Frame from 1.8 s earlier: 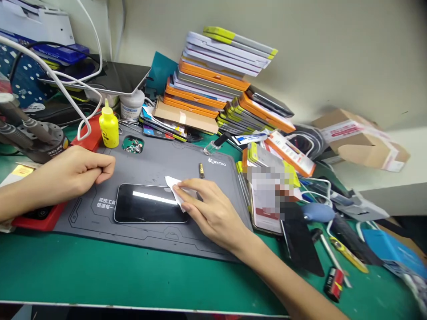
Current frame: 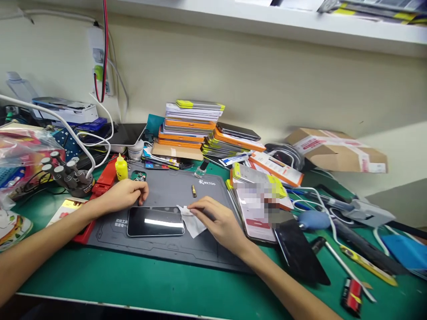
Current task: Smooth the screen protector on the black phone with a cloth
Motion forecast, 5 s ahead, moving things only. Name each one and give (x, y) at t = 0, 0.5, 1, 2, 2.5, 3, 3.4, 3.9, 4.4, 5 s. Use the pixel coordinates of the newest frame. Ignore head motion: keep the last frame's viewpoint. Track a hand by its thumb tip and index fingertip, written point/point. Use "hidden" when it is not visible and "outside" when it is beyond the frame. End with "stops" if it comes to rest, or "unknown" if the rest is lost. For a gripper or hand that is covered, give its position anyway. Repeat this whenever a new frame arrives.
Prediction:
black phone: (155, 221) (158, 220) (160, 222) (169, 210) (169, 211) (172, 212) (173, 211) (171, 209) stops
white cloth: (192, 220) (200, 211) (197, 220) stops
left hand: (139, 195)/(142, 202) (153, 235)/(163, 203) (150, 235)/(163, 209) (157, 219)/(169, 199) (158, 219)/(169, 201) (158, 217)/(172, 204) (159, 217)/(172, 203) (160, 215)/(171, 198) (160, 213)/(172, 196) (163, 215)/(172, 195)
right hand: (192, 211)/(186, 210) (202, 205)/(194, 199) (189, 204)/(179, 206) (191, 204)/(189, 202) (191, 206)/(190, 207) (190, 208)/(192, 209) (193, 208)/(192, 208) (196, 206)/(191, 203) stops

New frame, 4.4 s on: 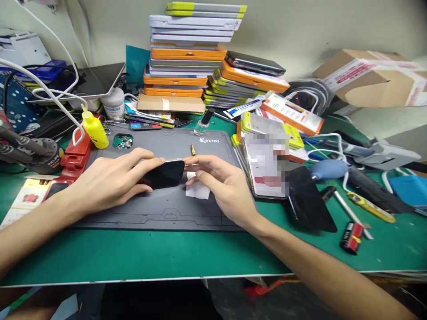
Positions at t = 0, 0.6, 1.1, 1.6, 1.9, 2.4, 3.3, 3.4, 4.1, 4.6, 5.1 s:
black phone: (161, 175) (161, 175) (161, 175) (161, 174) (160, 174) (152, 172) (153, 188) stops
white cloth: (197, 187) (197, 187) (197, 187) (197, 187) (197, 187) (198, 182) (184, 176) (184, 178) (173, 180) (171, 187) (175, 187)
left hand: (148, 183)/(161, 161) (151, 185)/(161, 159) (152, 186)/(161, 159) (153, 186)/(162, 159) (154, 187)/(161, 154) (150, 191)/(157, 156) (152, 183)/(149, 167) (154, 202)/(152, 169) (152, 187)/(150, 171) stops
right hand: (195, 170)/(185, 164) (195, 170)/(187, 164) (194, 170)/(187, 164) (193, 170)/(188, 162) (194, 169)/(188, 158) (192, 175)/(195, 169) (187, 178)/(184, 168) (189, 177)/(186, 174) (192, 176)/(182, 176) (186, 184)/(173, 184) (189, 183)/(177, 184)

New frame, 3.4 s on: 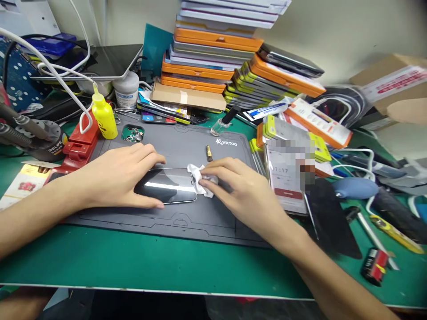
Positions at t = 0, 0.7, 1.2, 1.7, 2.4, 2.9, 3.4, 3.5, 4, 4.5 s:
white cloth: (201, 180) (191, 181) (188, 189) (191, 189) (186, 189) (184, 188) (189, 184) (190, 181) (187, 188) (184, 203)
left hand: (162, 203)/(161, 166) (161, 186)/(158, 168) (159, 185)/(157, 169) (159, 184)/(156, 168) (136, 171)/(158, 163) (137, 171)/(158, 163) (138, 170)/(158, 164) (139, 170)/(158, 164) (143, 165)/(157, 162) (142, 168)/(157, 165)
right hand: (203, 179)/(200, 176) (208, 178)/(198, 178) (200, 187)/(185, 186) (204, 186)/(189, 185) (201, 187)/(182, 186) (201, 188)/(180, 185) (205, 188)/(185, 186) (207, 183)/(187, 179) (205, 190)/(187, 186) (204, 201)/(182, 197)

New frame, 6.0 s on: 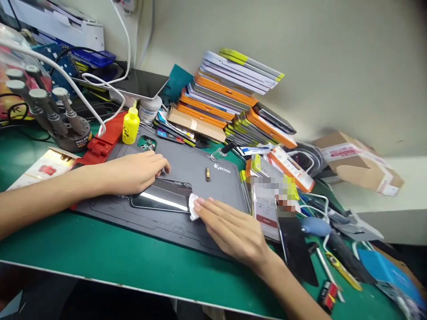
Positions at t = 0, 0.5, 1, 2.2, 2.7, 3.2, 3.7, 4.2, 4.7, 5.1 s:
black phone: (161, 196) (163, 194) (159, 193) (159, 193) (159, 193) (159, 193) (159, 193) (159, 193) (159, 193) (174, 193)
white cloth: (193, 206) (191, 195) (184, 196) (175, 200) (169, 208) (165, 194) (183, 203) (184, 208) (212, 196) (213, 184)
left hand: (156, 172)/(165, 174) (156, 172)/(165, 175) (160, 153)/(164, 158) (159, 126)/(166, 151) (159, 125)/(165, 149) (159, 117)/(161, 142) (154, 114)/(158, 138) (151, 114)/(158, 138) (165, 137)/(162, 154) (172, 210)/(176, 188)
right hand: (208, 216)/(197, 204) (201, 200)/(195, 181) (193, 197)/(180, 185) (175, 221)/(167, 193) (178, 232)/(166, 202) (164, 223)/(165, 187) (180, 233)/(179, 193) (181, 239)/(186, 199) (218, 190)/(207, 188) (210, 198)/(198, 190)

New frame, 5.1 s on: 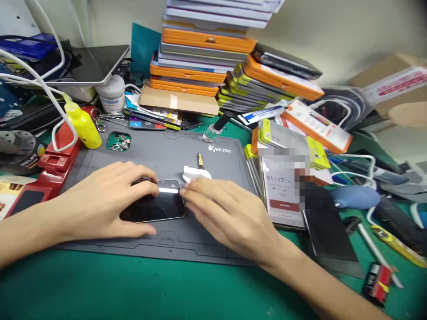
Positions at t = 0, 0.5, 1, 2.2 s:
left hand: (152, 225)/(154, 197) (150, 219)/(151, 198) (144, 220)/(150, 201) (144, 218)/(145, 200)
right hand: (196, 202)/(179, 196) (196, 226)/(184, 219) (197, 233)/(184, 224) (190, 217)/(186, 207)

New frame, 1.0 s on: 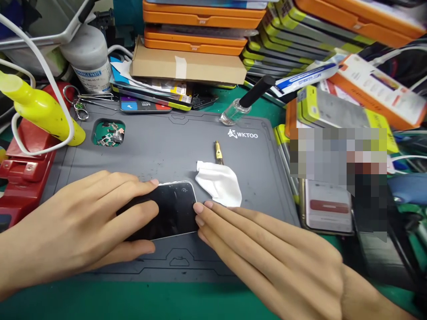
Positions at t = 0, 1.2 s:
right hand: (215, 251)/(198, 239) (204, 228)/(200, 218)

